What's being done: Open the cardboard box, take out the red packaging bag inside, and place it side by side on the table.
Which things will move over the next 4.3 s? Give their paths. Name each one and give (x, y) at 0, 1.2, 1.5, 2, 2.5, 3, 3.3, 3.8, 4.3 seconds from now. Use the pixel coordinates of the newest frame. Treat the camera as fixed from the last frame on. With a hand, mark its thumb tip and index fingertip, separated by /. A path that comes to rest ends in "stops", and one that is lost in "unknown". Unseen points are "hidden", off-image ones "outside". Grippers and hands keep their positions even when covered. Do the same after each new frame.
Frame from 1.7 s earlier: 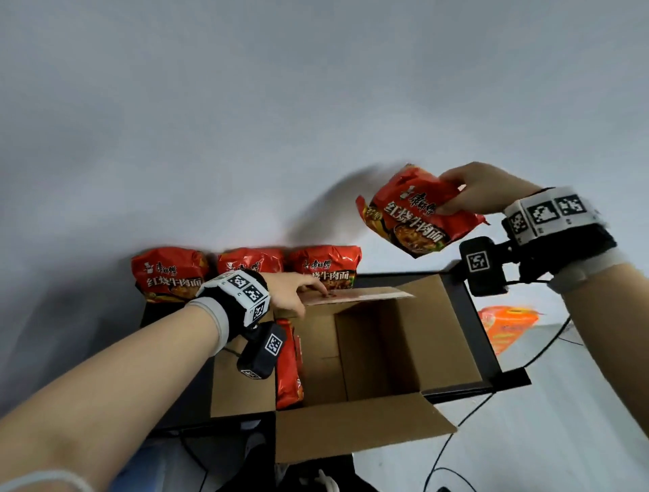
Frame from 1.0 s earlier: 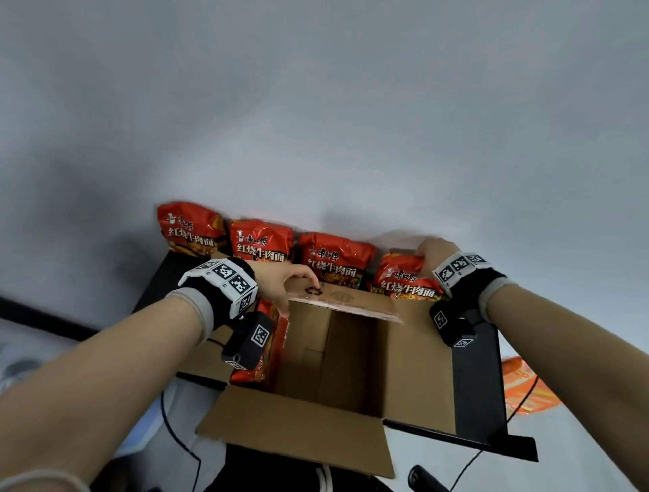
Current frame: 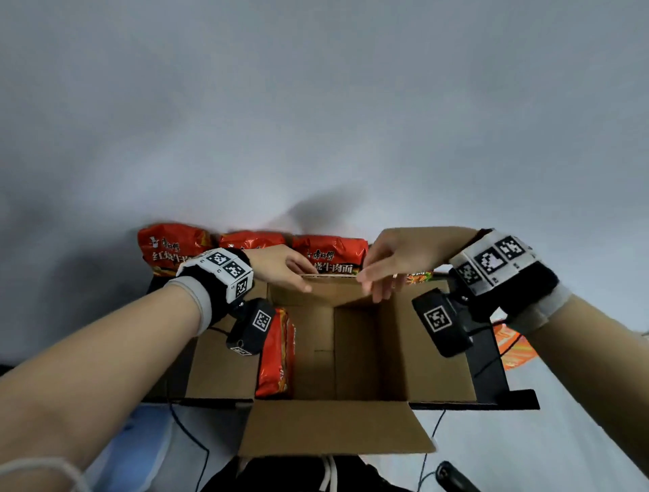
brown cardboard box: (330, 350) (321, 351) (327, 358) (332, 353) (337, 355) (338, 356) (343, 357) (331, 355) (325, 348)
red instant noodle packet: (276, 355) (323, 342) (425, 260) (481, 265) (471, 276) (466, 273) (472, 274) (480, 302) (480, 302)
left hand: (311, 291)/(319, 277) (286, 285)/(300, 271) (318, 299)/(326, 281) (375, 310)/(373, 285) (375, 313)/(378, 288) (379, 316)/(381, 289) (355, 310)/(362, 284) (293, 274)/(281, 267) (233, 308)/(233, 280)
right hand: (356, 277)/(363, 295) (329, 337)/(334, 319) (450, 245)/(438, 231) (492, 260)/(484, 247) (478, 261)/(459, 248) (484, 261)/(483, 254) (480, 249)/(478, 251) (393, 263)/(402, 272) (361, 277)/(357, 254)

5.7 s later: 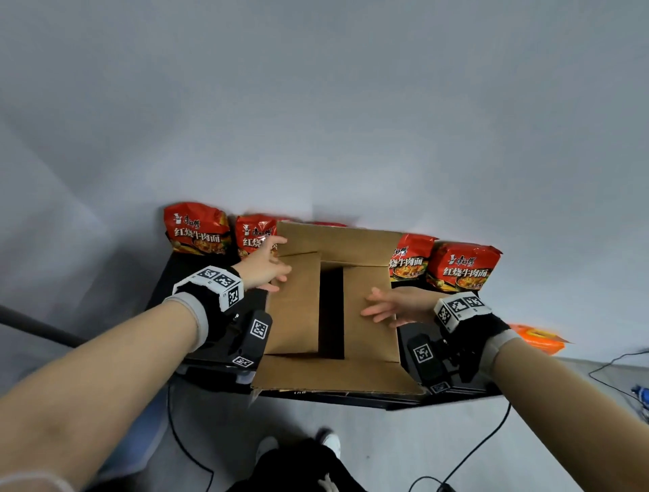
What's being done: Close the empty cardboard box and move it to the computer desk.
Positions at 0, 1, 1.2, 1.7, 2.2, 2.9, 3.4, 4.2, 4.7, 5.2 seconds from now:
brown cardboard box: (331, 309) (335, 335) (335, 326) (329, 316) (316, 316) (314, 316) (314, 314) (240, 418) outside hidden
thin black pen-like tool: hidden hidden (404, 363) (404, 363) (404, 363) (393, 331) (388, 301) hidden hidden hidden
left hand: (291, 270)/(288, 240) (293, 294)/(296, 289) (294, 301)/(287, 275) (274, 287)/(280, 291) (282, 298)/(288, 291) (282, 297)/(248, 265) (285, 295)/(274, 291) (179, 458)/(175, 455) outside unknown
right hand: (369, 288)/(368, 300) (405, 418)/(362, 362) (389, 354)/(371, 328) (350, 309)/(371, 259) (401, 294)/(402, 303) (394, 351)/(400, 356) (386, 311)/(379, 319) (290, 332)/(291, 332) outside unknown

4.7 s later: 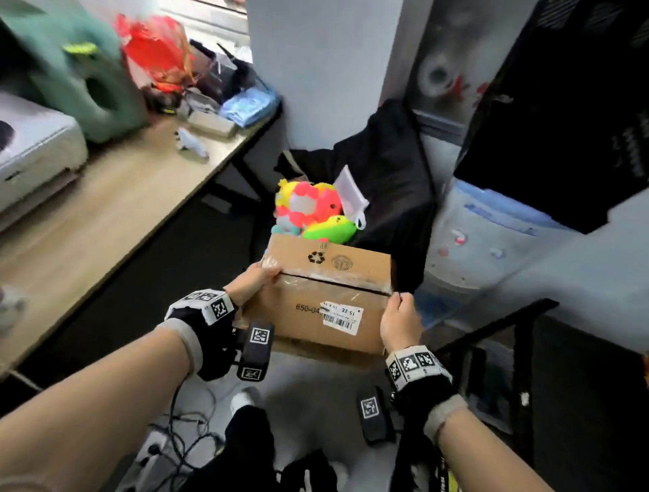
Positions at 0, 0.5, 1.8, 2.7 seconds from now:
brown cardboard box: (322, 296) (150, 233) (73, 196) (66, 190)
thin black pen-like tool: hidden (212, 180) (133, 170) (153, 185)
left hand: (281, 271)/(289, 275) (84, 221)/(103, 237) (22, 194)/(6, 228) (11, 200)/(4, 217)
right hand: (399, 291)/(392, 302) (215, 191)/(222, 200) (133, 170)/(132, 171) (160, 179)/(154, 179)

